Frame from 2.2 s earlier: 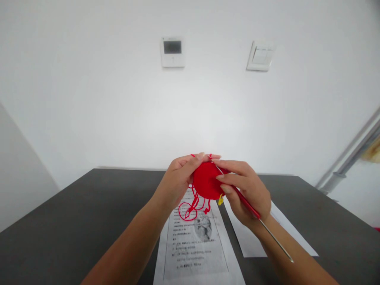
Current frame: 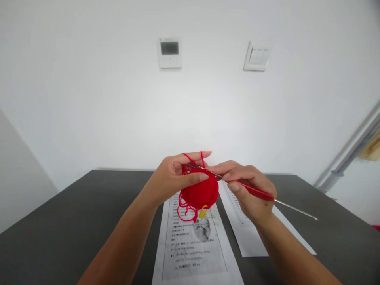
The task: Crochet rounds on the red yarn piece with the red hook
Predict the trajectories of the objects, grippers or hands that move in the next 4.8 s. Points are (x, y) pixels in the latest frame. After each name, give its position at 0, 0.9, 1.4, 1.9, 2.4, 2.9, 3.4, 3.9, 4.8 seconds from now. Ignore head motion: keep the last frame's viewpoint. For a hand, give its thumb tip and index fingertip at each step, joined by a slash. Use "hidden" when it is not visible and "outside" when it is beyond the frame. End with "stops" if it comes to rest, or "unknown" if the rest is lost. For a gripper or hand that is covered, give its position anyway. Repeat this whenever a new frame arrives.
red crocheted round piece with yellow stitch marker: (200, 190) (185, 186) (177, 187) (175, 187) (175, 189) (171, 188) (172, 191) (174, 191) (176, 189)
red-handled metal crochet hook: (254, 192) (253, 199) (247, 207) (249, 202) (253, 203) (245, 211) (245, 188) (240, 219) (246, 186)
left hand: (210, 176)/(211, 154) (203, 175)/(206, 156) (196, 177)/(203, 160) (194, 178)/(201, 162) (192, 183)/(205, 168) (189, 183)/(202, 168) (189, 186)/(201, 171) (190, 184)/(204, 169) (193, 185)/(201, 171)
right hand: (227, 185)/(224, 182) (221, 190)/(220, 185) (215, 198)/(208, 196) (216, 192)/(212, 192) (221, 197)/(214, 197) (218, 204)/(208, 206) (222, 185)/(221, 182) (215, 206)/(203, 207) (226, 186)/(222, 184)

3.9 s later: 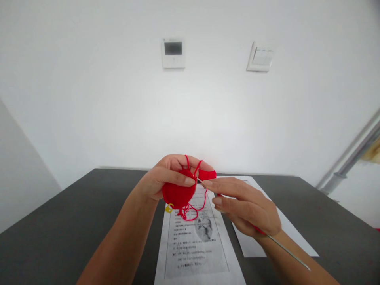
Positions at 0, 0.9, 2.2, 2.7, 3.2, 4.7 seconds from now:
red crocheted round piece with yellow stitch marker: (179, 190) (181, 189) (212, 184) (209, 186) (209, 186) (200, 192)
red-handled metal crochet hook: (246, 219) (252, 187) (261, 190) (262, 187) (263, 188) (260, 197)
left hand: (196, 184)/(209, 170) (199, 185)/(206, 171) (210, 186)/(219, 162) (197, 174)/(221, 171) (201, 165)/(214, 168) (213, 180)/(210, 148)
right hand: (221, 206)/(209, 206) (231, 187)/(228, 185) (231, 180)/(230, 177) (237, 178)/(235, 176) (235, 179)/(233, 177) (227, 190)/(222, 188)

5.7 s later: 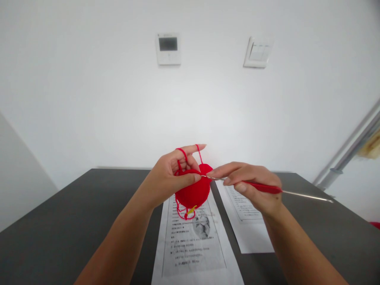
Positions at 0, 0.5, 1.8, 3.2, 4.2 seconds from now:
red crocheted round piece with yellow stitch marker: (192, 190) (192, 185) (198, 184) (193, 172) (194, 180)
red-handled metal crochet hook: (262, 188) (257, 199) (237, 203) (222, 186) (242, 164)
left hand: (203, 176)/(204, 149) (199, 171)/(200, 144) (207, 170)/(202, 148) (196, 160)/(193, 139) (205, 169)/(203, 147)
right hand: (232, 187)/(222, 189) (225, 185)/(216, 187) (211, 188)/(205, 184) (207, 174)/(199, 170) (229, 160)/(223, 164)

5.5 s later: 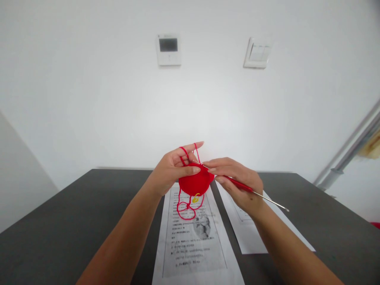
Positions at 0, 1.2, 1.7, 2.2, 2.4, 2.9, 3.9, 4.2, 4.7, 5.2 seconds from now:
red crocheted round piece with yellow stitch marker: (195, 180) (192, 183) (196, 184) (190, 182) (186, 182) (174, 182) (172, 189) (172, 192) (175, 190) (185, 189)
red-handled metal crochet hook: (239, 184) (235, 185) (237, 179) (238, 184) (241, 182) (242, 188) (247, 186) (244, 183) (230, 177) (237, 192)
left hand: (203, 169)/(202, 144) (199, 173)/(204, 154) (201, 174)/(206, 152) (206, 173)/(206, 147) (202, 173)/(205, 149) (190, 173)/(205, 154) (188, 182)/(204, 168) (188, 185)/(205, 171) (195, 184)/(205, 167) (202, 182)/(209, 168)
right hand: (216, 179)/(208, 174) (210, 177)/(208, 169) (213, 176)/(209, 172) (212, 180)/(206, 173) (216, 179)/(209, 172) (216, 185)/(208, 177) (224, 188)/(217, 182) (226, 184)/(219, 182) (220, 172)/(213, 174) (206, 184)/(208, 185)

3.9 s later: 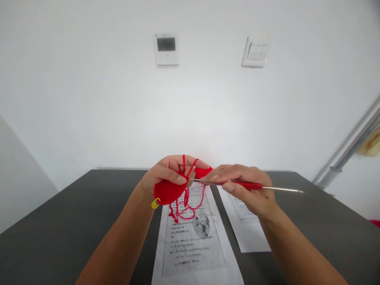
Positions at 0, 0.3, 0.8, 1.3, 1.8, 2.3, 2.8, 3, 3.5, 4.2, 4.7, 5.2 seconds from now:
red crocheted round piece with yellow stitch marker: (170, 189) (170, 192) (173, 189) (184, 189) (189, 186) (194, 187) (193, 182) (193, 181) (190, 181) (192, 185) stops
red-handled metal crochet hook: (245, 185) (242, 182) (228, 176) (234, 191) (231, 193) (231, 192) (235, 187) (238, 186) (236, 185) (233, 194) (237, 190) (240, 189)
left hand: (186, 182)/(203, 167) (186, 185)/(203, 171) (193, 183)/(203, 166) (201, 181)/(207, 167) (205, 176)/(208, 153) (207, 178)/(207, 151) (208, 171)/(206, 152) (205, 169)/(205, 152) (201, 170)/(203, 155) (204, 174)/(205, 153) (204, 173)/(205, 152) (205, 170)/(205, 150)
right hand: (222, 187)/(214, 182) (223, 183)/(217, 181) (218, 171)/(211, 173) (204, 184)/(206, 185) (207, 182)/(200, 178) (205, 181)/(200, 179) (211, 178)/(204, 176) (212, 176)/(205, 175) (211, 176)/(205, 177) (208, 182)/(204, 181) (210, 180)/(205, 178) (212, 177)/(209, 177)

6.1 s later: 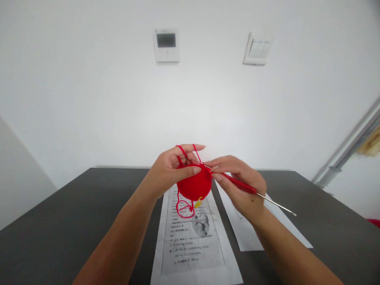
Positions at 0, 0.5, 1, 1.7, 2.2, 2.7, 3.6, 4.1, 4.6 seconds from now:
red crocheted round piece with yellow stitch marker: (195, 183) (193, 181) (192, 181) (192, 183) (193, 183) (193, 182) (194, 172) (195, 171) (198, 170)
red-handled metal crochet hook: (241, 184) (243, 180) (245, 178) (247, 173) (251, 175) (250, 177) (231, 191) (229, 193) hidden
left hand: (204, 168)/(204, 149) (201, 167)/(203, 149) (199, 167)/(203, 149) (201, 170)/(205, 153) (202, 172)/(205, 154) (201, 170)/(204, 153) (192, 162)/(200, 149) (191, 162)/(198, 149) (196, 163)/(206, 152)
right hand: (212, 176)/(210, 174) (214, 174)/(214, 171) (217, 173)/(218, 171) (224, 170)/(223, 169) (225, 172)/(221, 172) (223, 172)/(218, 174) (211, 176)/(201, 175) (209, 176)/(200, 176) unknown

